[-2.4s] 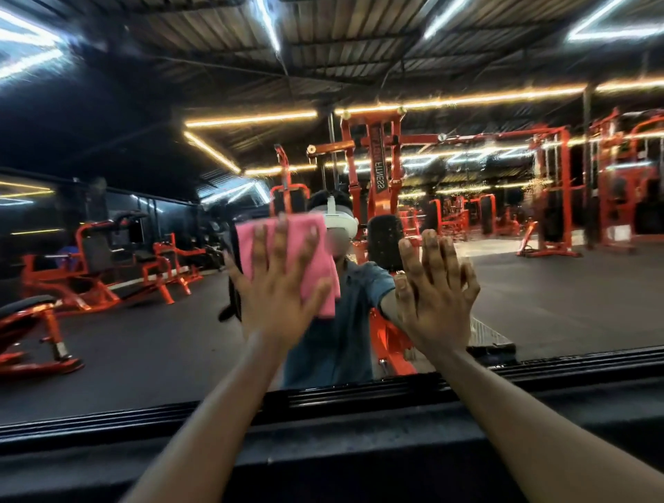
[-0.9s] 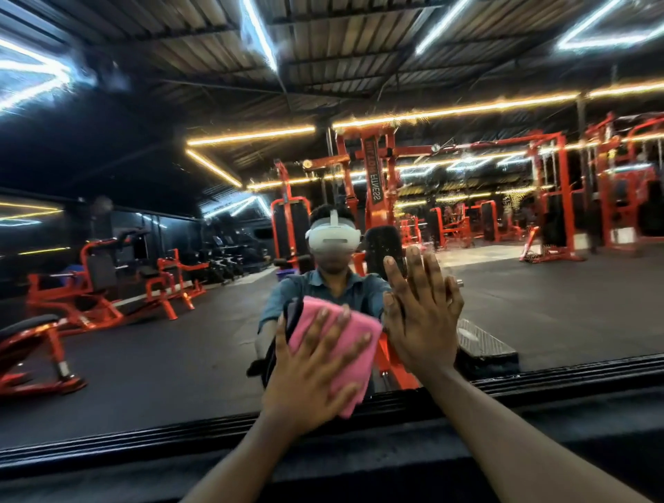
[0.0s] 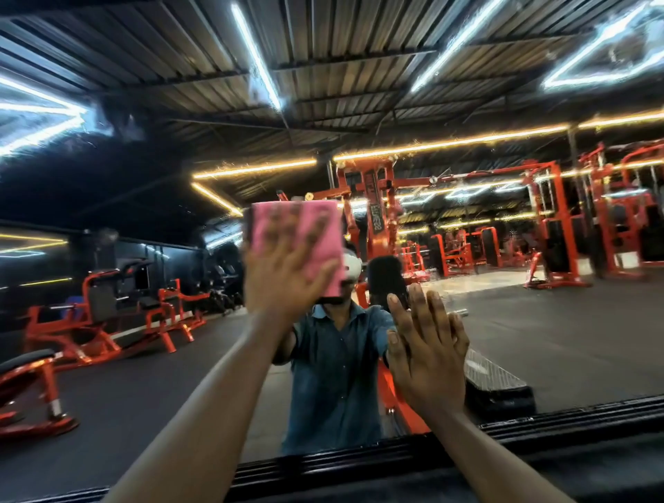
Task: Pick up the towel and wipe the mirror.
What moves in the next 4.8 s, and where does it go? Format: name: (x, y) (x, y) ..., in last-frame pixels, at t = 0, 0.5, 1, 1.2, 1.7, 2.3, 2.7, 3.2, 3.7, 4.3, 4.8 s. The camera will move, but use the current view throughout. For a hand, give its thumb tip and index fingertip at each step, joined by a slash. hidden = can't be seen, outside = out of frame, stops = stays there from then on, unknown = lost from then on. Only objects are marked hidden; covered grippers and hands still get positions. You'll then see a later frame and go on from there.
pink towel with black edge: (296, 249) (334, 203) (308, 412) (320, 414) (319, 411) (321, 420) (321, 420) (323, 420) (335, 416) (353, 418) (349, 421)
left hand: (331, 257)/(313, 208) (375, 211)/(356, 163) (347, 432)/(327, 376) (363, 435)/(339, 377) (357, 438)/(342, 375) (360, 444)/(337, 382) (359, 445)/(339, 383) (362, 445)/(342, 381) (378, 418)/(336, 368) (373, 413)/(339, 369) (384, 410)/(322, 390)
right hand: (397, 335)/(399, 296) (395, 334)/(399, 296) (397, 336)/(400, 298) (400, 337)/(403, 297) (396, 338)/(396, 293) (393, 347)/(393, 295) (394, 354)/(393, 297) (420, 353)/(408, 305) (518, 295)/(514, 258) (522, 298)/(525, 258) (521, 297)/(521, 259)

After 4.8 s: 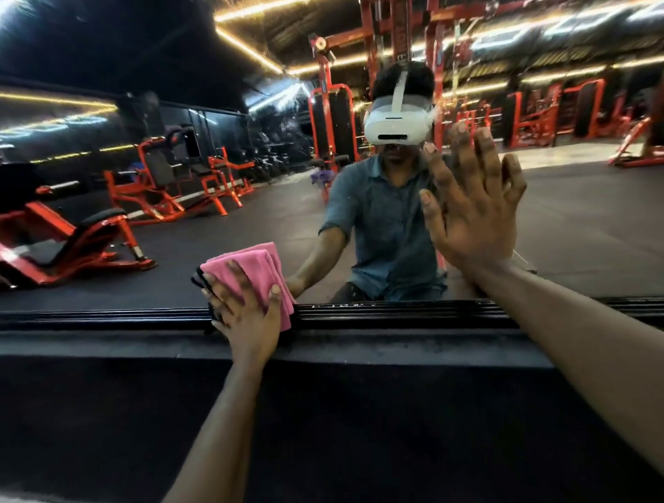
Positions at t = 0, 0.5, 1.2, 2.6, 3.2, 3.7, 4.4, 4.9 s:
pink towel with black edge: (247, 290) (285, 291) (317, 244) (331, 57) (377, 143) (408, 214) (311, 224) (360, 257)
left hand: (276, 286)/(231, 265) (324, 290)/(275, 263) (349, 233)/(294, 217) (368, 63)/(326, 8) (425, 143)/(376, 100) (445, 226)/(409, 180) (345, 206)/(288, 197) (400, 253)/(341, 230)
right hand: (432, 189)/(442, 140) (432, 186)/(440, 139) (431, 192)/(442, 144) (430, 194)/(443, 145) (591, 156)/(620, 93) (597, 154)/(622, 95) (596, 153)/(630, 91) (598, 152)/(631, 91)

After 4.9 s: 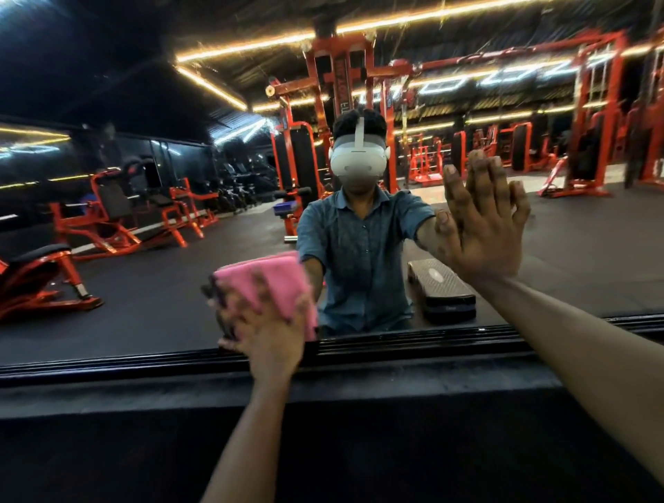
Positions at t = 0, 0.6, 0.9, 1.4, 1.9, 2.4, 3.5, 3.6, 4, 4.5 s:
pink towel with black edge: (265, 301) (329, 321) (376, 307) (421, 118) (474, 149) (520, 174) (501, 106) (523, 121) (579, 136) (579, 199)
left hand: (300, 296)/(248, 276) (365, 321)/(313, 294) (412, 302)/(359, 276) (471, 134)/(437, 78) (510, 167)/(504, 120) (543, 217)/(564, 159) (543, 155)/(564, 88) (566, 167)/(591, 102) (622, 187)/(642, 120) (612, 234)/(624, 175)
right hand: (448, 210)/(461, 165) (450, 208)/(461, 166) (451, 205)/(461, 164) (574, 196)/(604, 151) (568, 203)/(593, 161) (562, 212)/(584, 169) (603, 204)/(644, 171) (648, 213)/outside outside outside

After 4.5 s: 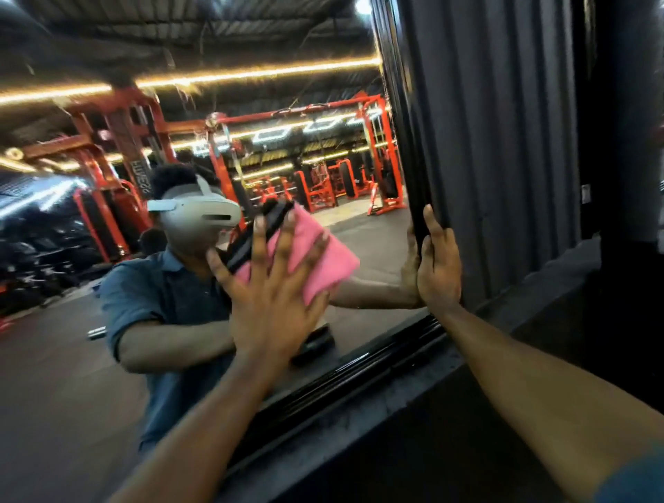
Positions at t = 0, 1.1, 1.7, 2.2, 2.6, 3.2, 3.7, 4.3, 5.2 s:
pink towel with black edge: (294, 257) (185, 415) (233, 388) (186, 366) (257, 318) (326, 319) (355, 321) (379, 294) (361, 308)
left hand: (332, 283)/(318, 229) (235, 369)/(158, 397) (295, 364)/(193, 366) (252, 343)/(161, 333) (301, 347)/(279, 285) (357, 354)/(360, 304) (376, 343)/(388, 304) (398, 322)/(410, 285) (379, 331)/(387, 290)
right hand: (432, 238)/(431, 208) (347, 269)/(361, 231) (351, 267)/(366, 231) (352, 269)/(366, 231) (353, 267)/(363, 231) (444, 232)/(445, 236) (440, 231)/(442, 248) stops

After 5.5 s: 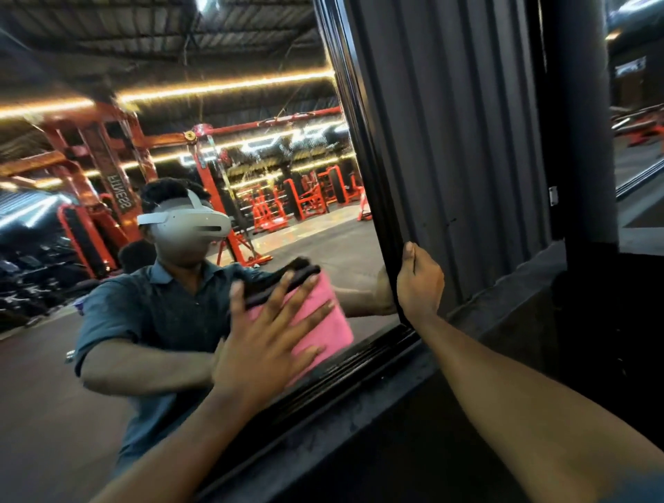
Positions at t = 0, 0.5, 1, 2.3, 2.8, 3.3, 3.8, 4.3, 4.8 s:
pink towel with black edge: (296, 319) (266, 231) (272, 152) (144, 140) (277, 253) (306, 339) (387, 313) (265, 326) (125, 441)
left hand: (316, 342)/(323, 296) (295, 255)/(291, 199) (305, 172)/(299, 119) outside outside outside outside outside outside
right hand: (411, 246)/(407, 268) (416, 246)/(409, 262) (416, 249)/(409, 267) (102, 184)/(96, 129) (240, 258)/(272, 219) (279, 322)/(317, 302) (366, 297)/(398, 287) (224, 355)/(250, 299) (121, 500)/(61, 473)

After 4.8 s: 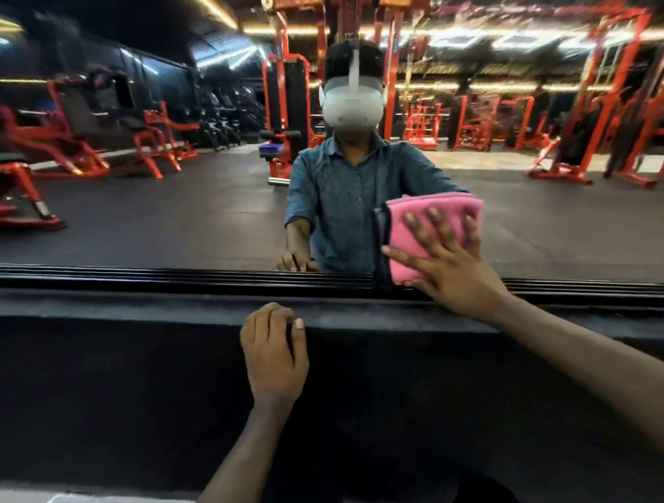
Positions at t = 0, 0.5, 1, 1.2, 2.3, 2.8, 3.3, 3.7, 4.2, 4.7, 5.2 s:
pink towel with black edge: (428, 239) (255, 233) (207, 231) (286, 200) (427, 6) outside outside outside outside outside hidden
left hand: (292, 320)/(292, 321) (200, 329)/(203, 321) (202, 322)/(200, 327) (217, 315)/(216, 321) (353, 187)/(345, 190) (338, 46)/(319, 23) (374, 17)/outside outside outside unknown
right hand: (406, 274)/(389, 236) (253, 268)/(220, 239) (201, 266)/(167, 239) (266, 231)/(248, 193) (371, 48)/outside (340, 7)/outside outside outside outside unknown

